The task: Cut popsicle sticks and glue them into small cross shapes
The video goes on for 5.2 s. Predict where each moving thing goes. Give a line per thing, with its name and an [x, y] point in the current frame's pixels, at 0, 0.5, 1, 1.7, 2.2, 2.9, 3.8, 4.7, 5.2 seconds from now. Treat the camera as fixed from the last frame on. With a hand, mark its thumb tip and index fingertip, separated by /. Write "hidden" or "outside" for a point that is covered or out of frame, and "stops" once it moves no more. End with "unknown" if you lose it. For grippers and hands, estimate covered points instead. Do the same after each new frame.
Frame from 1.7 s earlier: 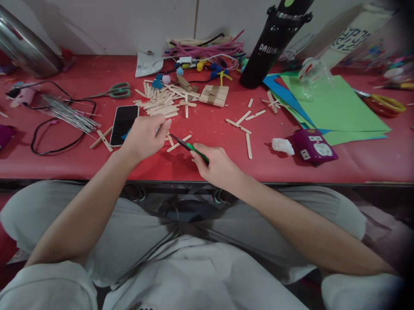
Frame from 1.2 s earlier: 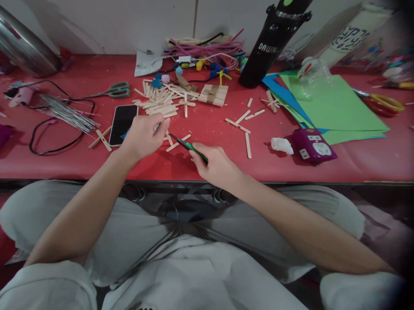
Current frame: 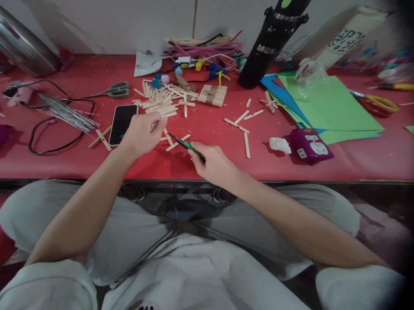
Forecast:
green and black utility knife: [187, 146] [188, 150] [191, 146] [194, 152] [192, 143] [190, 145] [188, 146] stops
right hand: [191, 153]/[188, 157] [190, 154]/[188, 158] [193, 151]/[188, 152] [195, 155]/[191, 155] [194, 150]/[192, 150] [191, 151]/[188, 148] [191, 152]/[187, 150] stops

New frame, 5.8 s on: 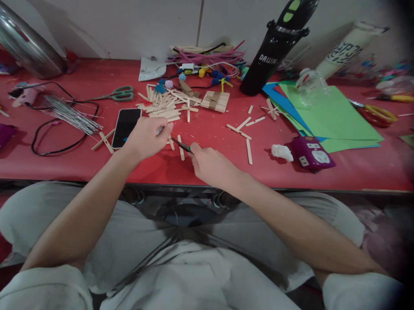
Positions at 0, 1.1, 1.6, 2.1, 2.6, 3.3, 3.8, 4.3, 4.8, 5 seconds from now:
green and black utility knife: [190, 150] [188, 151] [198, 146] [204, 148] [201, 152] [198, 153] stops
wooden popsicle stick: [171, 141] [169, 143] [171, 136] [182, 139] [185, 141] stops
left hand: [170, 127]/[158, 136] [163, 131]/[150, 140] [163, 125]/[158, 140] [175, 136]/[168, 148] [176, 143]/[169, 152] stops
right hand: [194, 157]/[191, 156] [191, 158]/[191, 158] [198, 152]/[198, 154] [204, 154]/[203, 158] [204, 156]/[193, 141] [202, 157]/[191, 139] [204, 161]/[190, 141] [205, 162]/[189, 144] [204, 162]/[190, 141] [204, 162]/[191, 141]

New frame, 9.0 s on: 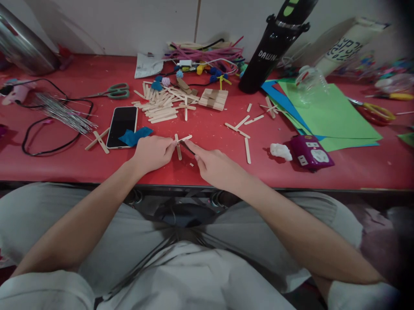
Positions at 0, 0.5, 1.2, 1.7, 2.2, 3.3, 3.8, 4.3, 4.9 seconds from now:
green and black utility knife: [193, 153] [192, 155] [192, 154] [191, 154] [198, 150] [199, 144] [192, 153] [190, 153] [187, 152]
wooden popsicle stick: [182, 139] [182, 140] [182, 140] [182, 140] [180, 142] [174, 145] [168, 145] stops
left hand: [175, 143]/[167, 152] [174, 144]/[168, 152] [175, 144]/[168, 152] [175, 144]/[167, 152] [175, 144]/[168, 153] [171, 124]/[158, 141] [169, 125]/[153, 138] stops
right hand: [200, 160]/[186, 140] [200, 163]/[185, 141] [200, 162]/[186, 141] [199, 162]/[185, 141] [202, 156]/[190, 137] [193, 147]/[201, 154] [191, 158]/[184, 159] [189, 159]/[184, 159] [191, 161]/[187, 160]

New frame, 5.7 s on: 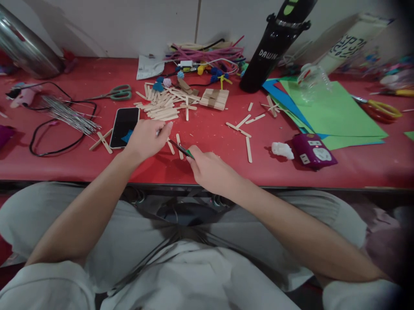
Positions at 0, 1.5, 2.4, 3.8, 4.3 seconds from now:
green and black utility knife: [188, 154] [189, 153] [187, 153] [206, 148] [203, 153]
wooden popsicle stick: [170, 145] [171, 145] [170, 146] [184, 143] [186, 142]
left hand: [170, 126]/[154, 137] [171, 125]/[157, 139] [169, 126]/[154, 139] [177, 145]/[173, 152] [177, 145]/[173, 153]
right hand: [191, 160]/[188, 159] [191, 160]/[190, 160] [191, 161]/[188, 159] [206, 153]/[207, 157] [203, 157]/[204, 162]

